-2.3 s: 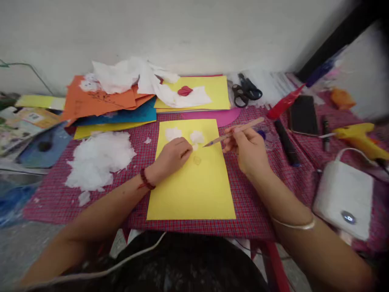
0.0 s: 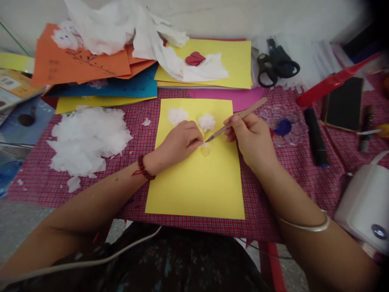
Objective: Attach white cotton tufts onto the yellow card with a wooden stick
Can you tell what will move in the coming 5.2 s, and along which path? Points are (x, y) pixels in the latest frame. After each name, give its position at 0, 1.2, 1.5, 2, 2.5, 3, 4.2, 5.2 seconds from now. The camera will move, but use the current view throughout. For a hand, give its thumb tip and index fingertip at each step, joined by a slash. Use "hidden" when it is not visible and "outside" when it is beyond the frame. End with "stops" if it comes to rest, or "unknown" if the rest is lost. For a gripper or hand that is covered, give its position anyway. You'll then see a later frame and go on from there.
wooden stick with pointed tip: (236, 120) (234, 121) (240, 120) (236, 123) (235, 122) (246, 122) (249, 123) (269, 119)
small white cotton tuft: hidden hidden hidden hidden hidden hidden (64, 177) (221, 133)
left hand: (202, 141)/(199, 145) (201, 143)/(202, 147) (202, 141)/(203, 145) (193, 141)/(202, 143) (200, 142)/(197, 145) (152, 106)/(157, 111) (66, 182)/(65, 174) (214, 132)/(216, 133)
right hand: (229, 113)/(226, 124) (228, 115)/(225, 124) (233, 113)/(231, 124) (229, 116)/(226, 124) (229, 116)/(226, 124) (246, 111)/(244, 121) (243, 121)/(241, 125) (262, 114)/(259, 120)

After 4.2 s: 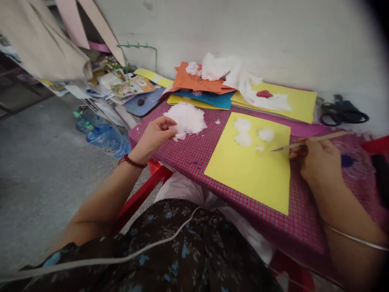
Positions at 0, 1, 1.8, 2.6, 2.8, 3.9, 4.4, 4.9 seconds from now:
wooden stick with pointed tip: (309, 142) (330, 142) (329, 142) (329, 140) (323, 141) (305, 142) (301, 142) (298, 142)
small white cotton tuft: (176, 129) (280, 142) (274, 144) (272, 145) (269, 149) (266, 149) (264, 148) (262, 147)
left hand: (176, 131)/(176, 128) (273, 140)/(276, 141) (273, 139)/(271, 144) (272, 143)/(271, 148) (266, 144)/(267, 150) (265, 147)/(265, 152) (263, 143)/(269, 150) (264, 141)/(270, 147)
right hand: (302, 140)/(301, 141) (322, 139)/(319, 141) (321, 136)/(319, 141) (324, 136)/(321, 139) (315, 136)/(314, 140) (297, 137)/(295, 143) (294, 137)/(293, 143) (291, 137)/(289, 142)

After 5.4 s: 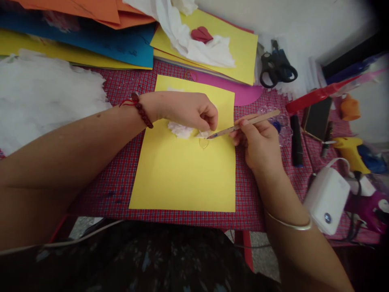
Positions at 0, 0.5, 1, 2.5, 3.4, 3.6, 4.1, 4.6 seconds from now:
wooden stick with pointed tip: (244, 125) (243, 124) (248, 127) (248, 126) (247, 125) (259, 122) (249, 124) (259, 124)
left hand: (206, 131)/(211, 134) (203, 134)/(201, 139) (202, 134)/(201, 139) (201, 133)/(203, 137) (214, 134)/(201, 137) (213, 134)/(200, 137) outside/(228, 67) outside
right hand: (238, 119)/(237, 124) (239, 118)/(236, 124) (245, 120)/(245, 126) (247, 118)/(245, 123) (246, 115)/(244, 122) (260, 115)/(258, 120) (247, 113)/(246, 121) (247, 117)/(248, 122)

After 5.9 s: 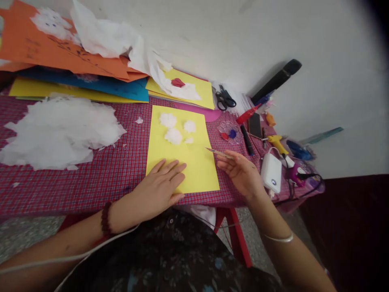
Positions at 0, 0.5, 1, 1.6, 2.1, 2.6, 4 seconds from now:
wooden stick with pointed tip: (224, 155) (239, 196) (240, 195) (235, 210) (250, 195) (233, 192) (270, 232)
left hand: (183, 194)/(184, 179) (184, 192)/(188, 174) (185, 192)/(189, 175) (185, 192)/(189, 174) (185, 192)/(188, 174) (185, 193)/(188, 174) (188, 190)/(188, 186)
right hand: (235, 157)/(224, 152) (241, 206)/(232, 190) (236, 195)/(230, 184) (235, 221)/(229, 209) (249, 206)/(243, 200) (230, 199)/(224, 188) (273, 229)/(247, 215)

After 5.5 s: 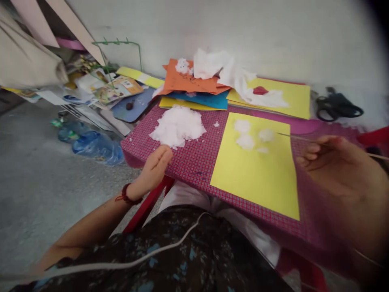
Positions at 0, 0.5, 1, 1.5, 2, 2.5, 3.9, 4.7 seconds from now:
wooden stick with pointed tip: (331, 146) (334, 143) (337, 140) (340, 136) (357, 138) (329, 143) (308, 145) (315, 144)
small white cotton tuft: hidden (154, 126) (168, 116) (255, 121) (286, 145) (272, 153) (268, 149) (268, 152)
left hand: (171, 151)/(169, 163) (152, 124)/(150, 129) (169, 117)/(165, 118) (257, 120)/(250, 119) (280, 141)/(281, 145) (273, 147)/(265, 152) (265, 150)/(271, 151) (269, 145)/(262, 149)

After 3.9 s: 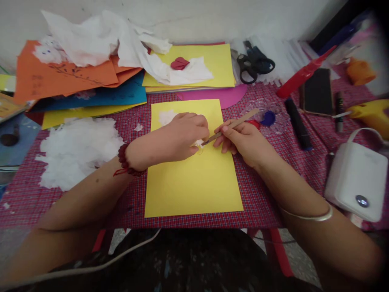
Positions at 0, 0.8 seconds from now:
wooden stick with pointed tip: (230, 127) (238, 123)
left hand: (196, 146)/(203, 144) (200, 137)/(196, 143)
right hand: (217, 125)/(218, 134) (226, 119)/(226, 127)

